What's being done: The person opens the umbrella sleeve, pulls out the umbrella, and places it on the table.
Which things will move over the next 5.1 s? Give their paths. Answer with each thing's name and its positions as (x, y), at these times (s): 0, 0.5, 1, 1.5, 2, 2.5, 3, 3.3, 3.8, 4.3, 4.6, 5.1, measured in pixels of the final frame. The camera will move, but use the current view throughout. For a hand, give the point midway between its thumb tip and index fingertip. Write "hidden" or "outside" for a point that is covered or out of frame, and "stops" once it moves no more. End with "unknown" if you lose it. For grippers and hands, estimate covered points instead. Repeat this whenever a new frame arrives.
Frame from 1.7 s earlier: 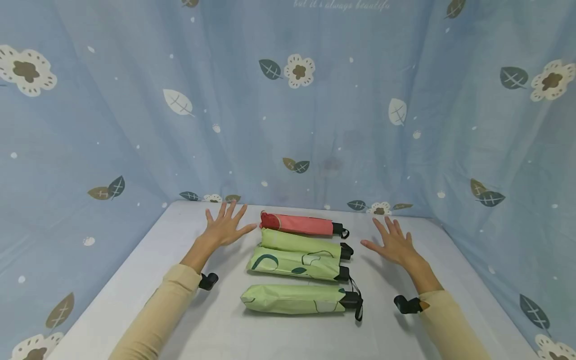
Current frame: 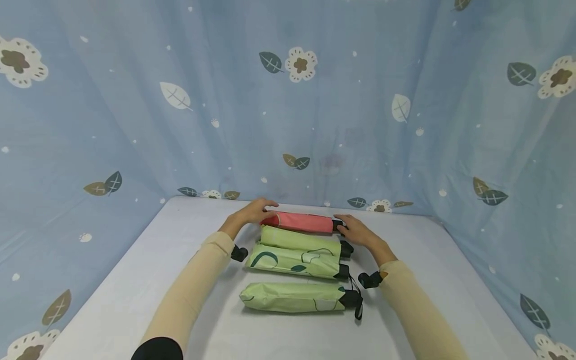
black umbrella with red tip: (337, 226) (338, 226) (338, 227) (338, 225) (339, 227) (341, 221) (341, 222) (346, 224) (351, 227) (351, 229) stops
left hand: (275, 211) (275, 217) (276, 222) (274, 221) (275, 221) (275, 219) (271, 222) (273, 222) (280, 224) (275, 224) stops
right hand: (334, 223) (336, 225) (336, 227) (336, 228) (337, 230) (337, 225) (337, 227) (337, 230) (340, 231) (345, 232) (348, 234) (348, 237)

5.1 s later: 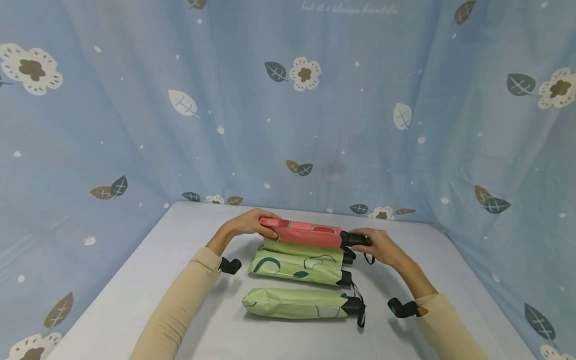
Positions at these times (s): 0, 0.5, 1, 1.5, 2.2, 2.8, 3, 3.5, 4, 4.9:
red umbrella sleeve: (303, 233) (303, 231) (305, 230) (306, 228) (303, 225) (304, 222) (305, 222) (298, 227) stops
black umbrella with red tip: (353, 239) (352, 237) (355, 236) (358, 236) (363, 234) (370, 233) (375, 234) (377, 238) stops
left hand: (277, 231) (277, 231) (279, 229) (276, 226) (273, 221) (270, 216) (266, 217) stops
right hand: (350, 243) (346, 240) (350, 237) (359, 236) (378, 238) (393, 239) (400, 241) (410, 246) (412, 251) (413, 253)

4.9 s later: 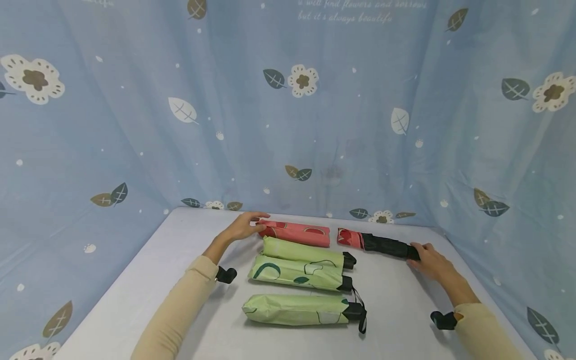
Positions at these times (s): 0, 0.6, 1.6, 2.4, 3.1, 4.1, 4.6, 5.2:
left hand: (264, 223) (272, 230) (280, 242) (282, 250) (281, 252) (283, 253) (283, 252) (278, 249)
right hand: (413, 256) (407, 250) (360, 254) (345, 260) (341, 265) (342, 265) (343, 262) (341, 257)

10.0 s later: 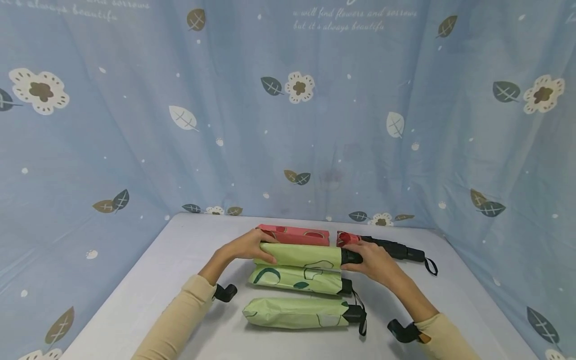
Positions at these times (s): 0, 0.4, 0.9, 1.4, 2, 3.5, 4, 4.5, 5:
light green umbrella sleeve: (300, 256) (302, 256) (306, 256) (305, 255) (296, 250) stops
black umbrella with yellow-orange tip: (351, 257) (353, 259) (358, 257) (360, 256) (359, 256) (367, 258) (373, 258) (379, 259) (381, 261)
left hand: (277, 257) (278, 258) (282, 255) (278, 251) (269, 247) (261, 244) (262, 241) stops
right hand: (342, 261) (343, 262) (350, 259) (354, 259) (366, 260) (392, 264) (401, 267) (408, 269) (411, 272)

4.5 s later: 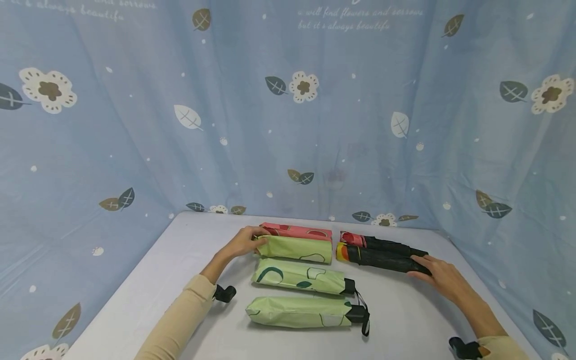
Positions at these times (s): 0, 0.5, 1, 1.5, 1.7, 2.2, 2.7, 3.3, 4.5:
left hand: (267, 240) (268, 239) (265, 236) (260, 237) (257, 237) (256, 234) (260, 241) (272, 261) (276, 274)
right hand: (411, 269) (415, 273) (415, 271) (418, 274) (416, 274) (406, 271) (391, 269) (371, 273) (345, 285)

